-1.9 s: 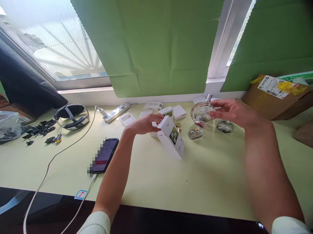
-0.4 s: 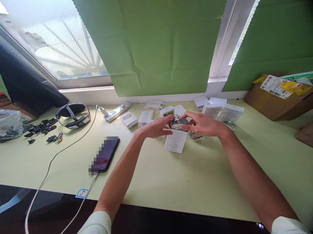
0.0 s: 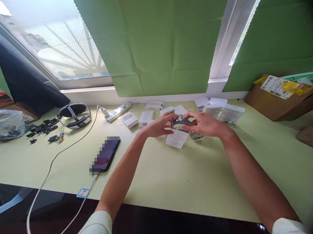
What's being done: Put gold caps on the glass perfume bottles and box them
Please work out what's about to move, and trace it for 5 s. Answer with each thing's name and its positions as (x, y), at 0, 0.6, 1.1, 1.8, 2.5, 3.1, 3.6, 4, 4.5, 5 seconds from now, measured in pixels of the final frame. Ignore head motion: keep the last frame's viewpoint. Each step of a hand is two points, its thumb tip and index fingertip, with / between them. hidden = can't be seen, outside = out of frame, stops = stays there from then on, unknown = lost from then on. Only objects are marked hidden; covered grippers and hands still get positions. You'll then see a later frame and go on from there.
left hand: (174, 133)/(180, 121) (173, 131)/(177, 125) (173, 132)/(176, 127) (172, 134)/(176, 124) (171, 136)/(176, 127) (175, 132)/(174, 129) (176, 133)/(179, 127) stops
right hand: (182, 128)/(183, 123) (178, 130)/(178, 125) (178, 132)/(176, 126) (182, 124)/(182, 122) (182, 129)/(183, 126) (178, 132)/(178, 127) (182, 128)/(187, 124) (182, 129)/(189, 125) (179, 126)/(187, 124) (181, 128)/(186, 123)

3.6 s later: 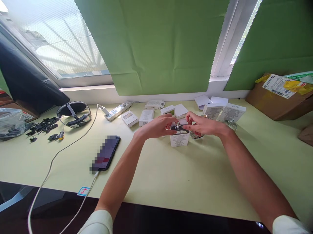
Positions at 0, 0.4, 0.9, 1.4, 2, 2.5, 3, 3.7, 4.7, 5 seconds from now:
left hand: (177, 132)/(179, 126) (178, 134)/(179, 129) (177, 133)/(180, 128) (177, 134)/(180, 127) (180, 133)/(180, 128) (179, 131)/(180, 128) (179, 131)/(180, 128) (176, 133)/(179, 127) (160, 111)/(161, 112) (174, 135)/(176, 128)
right hand: (183, 127)/(188, 123) (183, 128)/(189, 123) (179, 125)/(188, 123) (182, 127)/(187, 122) (180, 128)/(187, 122) (180, 127)/(186, 125) (178, 127)/(184, 126) (183, 126)/(187, 125) (199, 116)/(198, 118) (178, 131)/(177, 129)

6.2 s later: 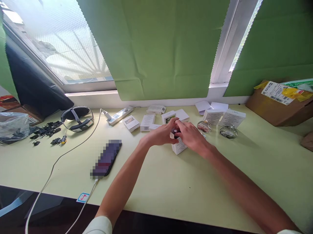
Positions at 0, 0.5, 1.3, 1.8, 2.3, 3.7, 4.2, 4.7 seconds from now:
round glass perfume bottle: (176, 134) (178, 129) (199, 123) (207, 127) (203, 160) (203, 161) (202, 139) (197, 136)
white perfume box: (179, 145) (183, 141) (173, 157) stops
shiny metallic bottle cap: hidden hidden hidden hidden hidden hidden (161, 103) (183, 124)
left hand: (178, 142)/(181, 122) (178, 141)/(181, 122) (167, 151)/(175, 134) (164, 128)/(166, 125) (156, 110)/(156, 103) unknown
right hand: (179, 133)/(174, 130) (182, 126)/(179, 119) (200, 111)/(210, 103) (210, 119)/(219, 111) (207, 155)/(209, 149) (208, 164)/(201, 157) (202, 142)/(198, 133) (199, 139)/(192, 133)

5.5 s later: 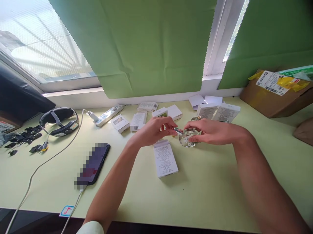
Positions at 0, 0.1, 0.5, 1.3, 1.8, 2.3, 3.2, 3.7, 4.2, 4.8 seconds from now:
round glass perfume bottle: (189, 138) (189, 138) (185, 140) (184, 141) (188, 136) (192, 123) (184, 126) (176, 133) (171, 135) (172, 133)
white perfume box: (165, 159) (165, 159) (165, 159) (165, 159) (166, 161) (168, 147) (171, 148) (170, 148) (168, 151) (171, 143)
shiny metallic bottle cap: (179, 131) (178, 131) (174, 134) (174, 133) (180, 123) (188, 107) (185, 104) (172, 119) (168, 124) (167, 123)
left hand: (177, 133)/(177, 131) (177, 133)/(177, 132) (171, 134)/(172, 133) (171, 132)/(173, 131) (166, 159)/(166, 147) (160, 144)/(163, 144) (166, 145)/(168, 142) (169, 144)/(170, 131) (167, 144)/(166, 135) (170, 139)/(167, 134)
right hand: (189, 140)/(183, 133) (189, 140)/(183, 134) (184, 144)/(177, 137) (182, 143)/(176, 135) (191, 135)/(180, 126) (196, 122)/(187, 111) (186, 121)/(184, 115) (177, 131)/(175, 124) (173, 134)/(172, 128) (173, 132)/(173, 127)

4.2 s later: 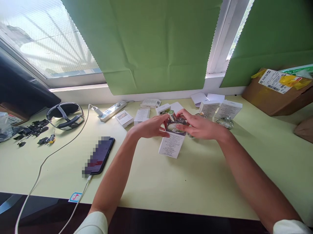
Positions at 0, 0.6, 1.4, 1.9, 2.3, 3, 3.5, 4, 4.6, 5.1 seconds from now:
white perfume box: (171, 144) (174, 136) (172, 137) (172, 137) (172, 137) (171, 137) (171, 137) (171, 138) (172, 138) (175, 138)
shiny metallic bottle cap: (172, 116) (172, 116) (173, 120) (172, 120) (170, 120) (169, 120) (169, 122) (170, 122) (172, 124) (173, 124)
left hand: (171, 136)/(170, 128) (174, 132)/(171, 127) (173, 131)/(170, 128) (172, 131)/(166, 128) (171, 131)/(166, 128) (169, 130)/(166, 127) (169, 131)/(171, 125) (171, 131)/(166, 129) (171, 132)/(169, 129) (173, 133)/(169, 131)
right hand: (177, 126)/(177, 121) (177, 124)/(177, 120) (177, 129)/(176, 124) (176, 130)/(175, 124) (174, 130)/(173, 122) (176, 126)/(171, 123) (177, 129)/(171, 125) (173, 128)/(173, 128) (175, 129)/(176, 130) (177, 129)/(178, 130)

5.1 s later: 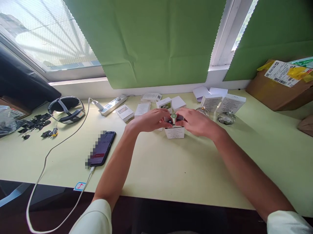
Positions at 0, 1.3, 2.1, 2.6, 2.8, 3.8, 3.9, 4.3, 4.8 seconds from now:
left hand: (174, 126)/(170, 124) (174, 133)/(175, 127) (172, 132)/(171, 124) (170, 131)/(169, 124) (169, 129)/(172, 122) (168, 130)/(174, 119) (168, 130)/(174, 119) (169, 130)/(174, 120) (168, 124)/(172, 120)
right hand: (177, 122)/(178, 123) (179, 126)/(174, 123) (174, 124)/(173, 121) (172, 125)/(170, 123) (172, 123)/(172, 121) (169, 120)/(177, 118) (170, 120)/(178, 117) (173, 123)/(181, 116) (180, 119)/(176, 119)

